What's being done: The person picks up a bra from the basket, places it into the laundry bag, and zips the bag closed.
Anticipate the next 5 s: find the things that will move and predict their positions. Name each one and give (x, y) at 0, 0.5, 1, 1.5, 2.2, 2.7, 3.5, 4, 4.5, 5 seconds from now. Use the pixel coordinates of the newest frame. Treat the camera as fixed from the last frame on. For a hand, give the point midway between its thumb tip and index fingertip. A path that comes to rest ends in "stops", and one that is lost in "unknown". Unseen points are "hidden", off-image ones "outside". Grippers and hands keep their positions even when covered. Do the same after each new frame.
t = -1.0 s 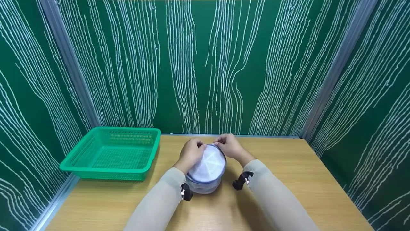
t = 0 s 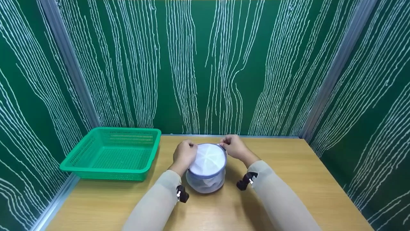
left hand: (204, 145) (207, 144) (218, 142) (216, 145) (207, 147) (206, 147) (218, 145) (216, 145) (209, 145) (210, 146)

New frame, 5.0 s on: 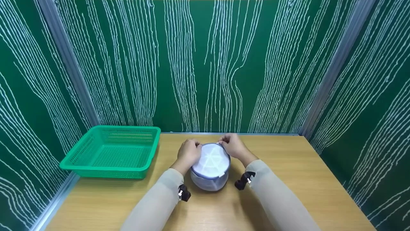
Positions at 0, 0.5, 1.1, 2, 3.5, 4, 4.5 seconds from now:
left hand: (209, 144) (215, 144) (211, 146) (206, 147) (204, 145) stops

